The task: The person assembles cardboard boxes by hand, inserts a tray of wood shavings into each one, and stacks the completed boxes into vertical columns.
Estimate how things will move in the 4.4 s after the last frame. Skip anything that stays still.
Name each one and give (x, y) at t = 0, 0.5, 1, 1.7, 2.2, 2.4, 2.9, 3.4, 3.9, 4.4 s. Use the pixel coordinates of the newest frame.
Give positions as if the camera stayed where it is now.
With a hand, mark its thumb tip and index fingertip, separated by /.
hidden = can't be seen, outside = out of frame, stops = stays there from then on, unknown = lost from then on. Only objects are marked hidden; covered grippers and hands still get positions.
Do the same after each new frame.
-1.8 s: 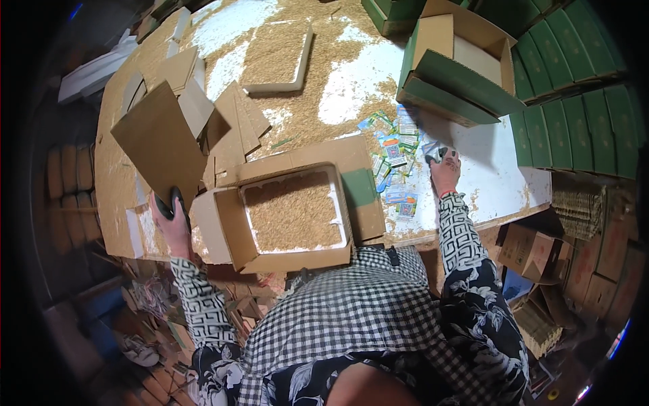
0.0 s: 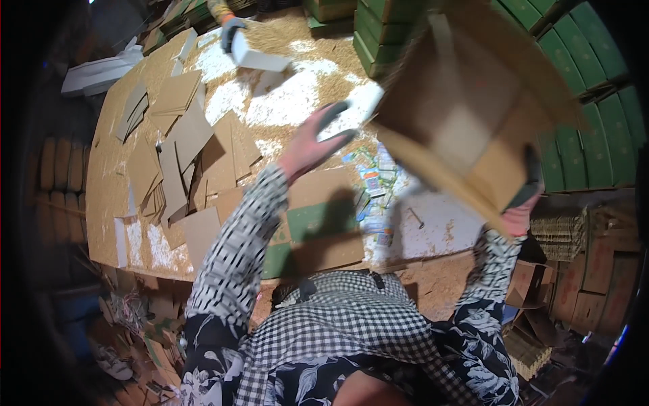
green and brown cardboard box: (472, 112) (441, 91) (443, 86) stops
green and brown cardboard box: (309, 223) (309, 223) (290, 228) (231, 238) (288, 232) (279, 234) (275, 226) (304, 231) (288, 229) (252, 232)
white foam tray of wood shavings: hidden hidden (101, 247) (101, 247) (101, 247) (101, 247) (101, 247) (101, 247) (114, 231) (138, 200)
flat cardboard sheet: (451, 112) (434, 76) (462, 77) hidden hidden hidden hidden hidden hidden hidden
left hand: (351, 136)/(345, 105) (396, 138)/(391, 115) (229, 199)/(209, 208) (163, 190)/(167, 188) (264, 281)/(254, 247) (239, 245)/(239, 230) (228, 224)/(219, 208) (131, 214)/(130, 226) (115, 247)/(110, 242) (137, 259)/(118, 250)
right hand: (527, 157)/(522, 144) (478, 114)/(482, 101) (338, 201)/(355, 186) (316, 242)/(320, 227) (307, 212)/(320, 162) (338, 287)/(313, 272) (318, 186)/(310, 170) (316, 204)/(311, 162) (305, 200)/(298, 164) (263, 189)/(262, 171)

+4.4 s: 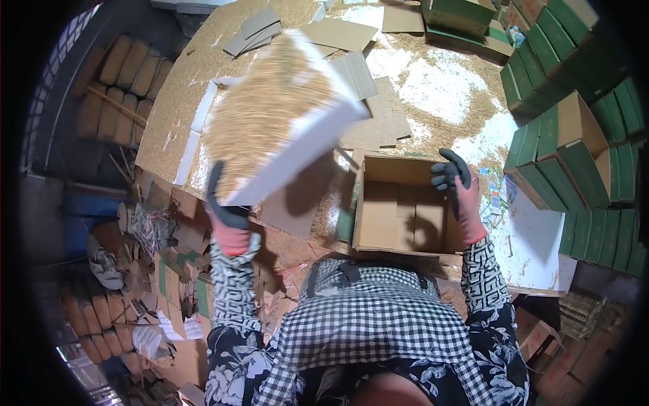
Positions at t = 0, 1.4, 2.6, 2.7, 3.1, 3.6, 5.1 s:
green and brown cardboard box: (409, 205) (405, 216) (398, 210) (398, 210) (398, 210) (398, 210) (603, 160)
white foam tray of wood shavings: (279, 117) (399, 216) (421, 220) (421, 220) (421, 220) hidden hidden
flat cardboard sheet: hidden (296, 174) (317, 151) (339, 165) (318, 159) (386, 207) (607, 156)
left hand: (246, 184)/(219, 163) (257, 193)/(250, 182) (288, 193)/(280, 174) (326, 204)/(320, 183) (295, 209)/(283, 192) (392, 252)/(396, 240) (550, 178)/(552, 147)
right hand: (452, 170)/(444, 153) (445, 207)/(459, 184) (476, 232)/(484, 223) (487, 248)/(498, 247) (492, 245)/(498, 241) (434, 225)/(434, 205) (620, 209)/(619, 199)

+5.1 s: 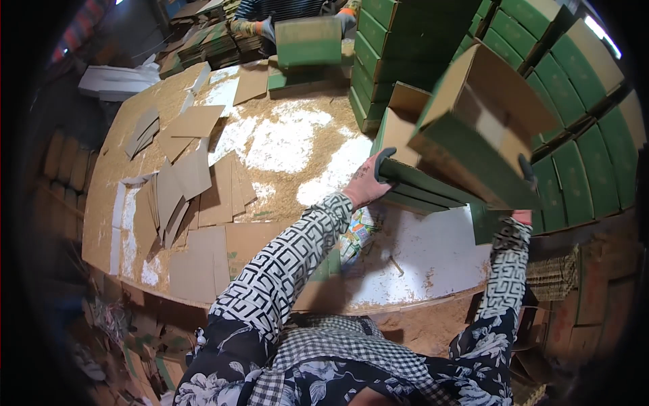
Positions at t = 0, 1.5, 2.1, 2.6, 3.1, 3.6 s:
green and brown cardboard box: (482, 127) (421, 126) stops
green and brown cardboard box: (279, 254) (221, 252) (250, 278) (246, 287) (263, 278) (264, 285)
left hand: (397, 184)/(392, 150) (172, 219)/(178, 215) (235, 336)/(239, 304) (218, 331)/(227, 319) (215, 317)/(222, 306) (231, 273)/(235, 258)
right hand: (528, 165)/(524, 154) (316, 233)/(320, 220) (280, 247)/(304, 209) (280, 302)/(271, 284) (267, 285)/(267, 274) (305, 324)/(285, 304)

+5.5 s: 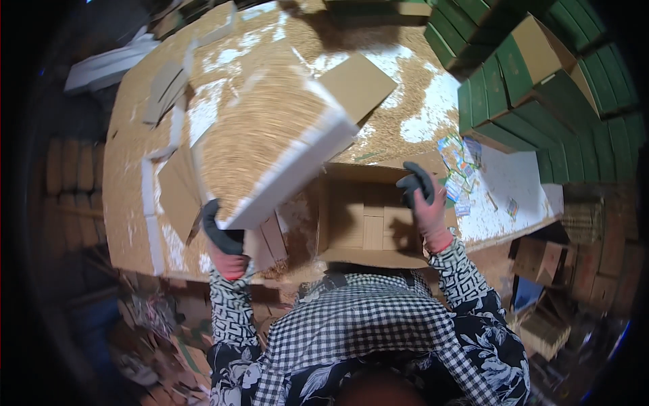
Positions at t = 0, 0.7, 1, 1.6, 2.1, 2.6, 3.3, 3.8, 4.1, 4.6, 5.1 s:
green and brown cardboard box: (375, 216) (361, 224) (361, 224) (361, 224) (361, 224) (367, 213) (359, 206) (360, 209) (362, 208) (359, 204) (590, 114)
white foam tray of wood shavings: (269, 137) (383, 239) (364, 223) (385, 216) (385, 216) (385, 216) (385, 216) hidden hidden hidden hidden
flat cardboard sheet: hidden (238, 151) (238, 151) (270, 123) (254, 201) (376, 203) (376, 225) (361, 203) (356, 209) (359, 202) (455, 118)
small printed packet: (512, 208) (512, 208) (512, 208) (512, 208) (481, 181) (438, 183) (363, 188) hidden hidden hidden hidden
left hand: (218, 202)/(219, 187) (306, 200)/(317, 193) (311, 223)/(310, 204) (254, 159)/(248, 147) (261, 235)/(246, 226) (345, 237)/(354, 214) (379, 247)/(382, 222) (374, 247)/(381, 217) (308, 209)/(293, 180) (329, 211)/(322, 202) (469, 63)/(464, 32)
right hand: (409, 189)/(411, 164) (441, 251)/(463, 195) (416, 203)/(419, 178) (490, 195)/(496, 188) (476, 201)/(483, 195) (424, 222)/(415, 210) (431, 237)/(424, 231) (433, 240)/(430, 224) (413, 218)/(417, 195) (394, 204)/(411, 180) (617, 163)/(615, 139)

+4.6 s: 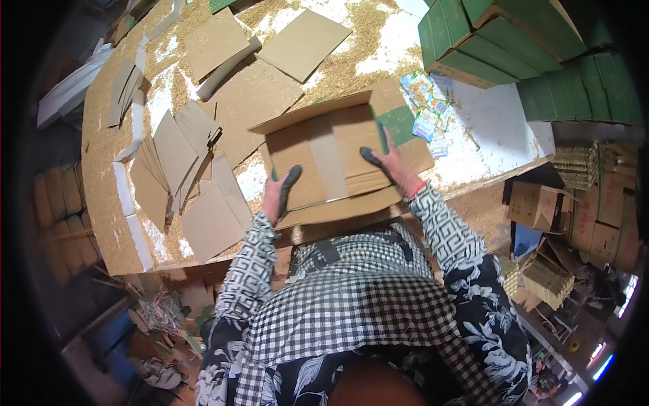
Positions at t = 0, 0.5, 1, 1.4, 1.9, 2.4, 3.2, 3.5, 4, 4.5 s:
green and brown cardboard box: (327, 160) (579, 25) outside (541, 3) outside stops
green and brown cardboard box: (396, 124) (396, 124) (396, 124) (396, 124) (396, 124) (328, 169) (319, 227) (304, 258) (322, 254) (300, 215)
flat cardboard sheet: (327, 157) (415, 49) outside outside hidden hidden hidden hidden hidden hidden
left hand: (294, 173)/(288, 166) outside (487, 31)/outside (500, 43)/(470, 2) (336, 83)/(312, 73) (264, 153)/(264, 154) (215, 201)/(215, 199) (199, 235)/(193, 234) (270, 284)/(255, 271) (295, 234)/(281, 198)
right hand: (365, 154)/(382, 126) (612, 87)/(605, 61) (560, 32)/(556, 19) (559, 26)/(551, 13) (495, 109)/(491, 101) (390, 102)/(395, 99) (405, 134)/(409, 130) (410, 185)/(413, 165) (366, 158)/(383, 100) (328, 185)/(314, 163)

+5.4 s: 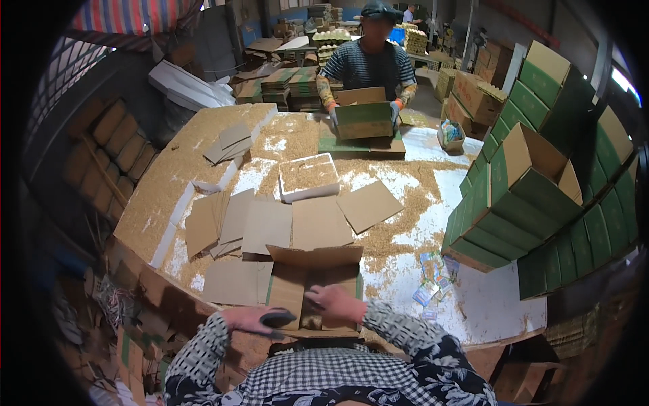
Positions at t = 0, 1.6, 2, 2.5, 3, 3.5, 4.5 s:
green and brown cardboard box: (314, 289) (325, 288) (322, 297) (326, 303) (316, 303) stops
white foam tray of wood shavings: (142, 239) (142, 239) (144, 247) (160, 246) (303, 256) (345, 306) (307, 303)
left hand: (283, 341)/(295, 318) (302, 279)/(296, 266) (147, 268)/(149, 277) (164, 276)/(159, 272) (255, 271)/(263, 266) (281, 278)/(281, 267) (221, 304)/(228, 293)
right hand: (319, 308)/(316, 298) (378, 272)/(381, 260) (358, 283)/(377, 257) (356, 289)/(378, 266) (382, 250)/(373, 241) (371, 294)/(389, 266) (445, 307)/(454, 307)

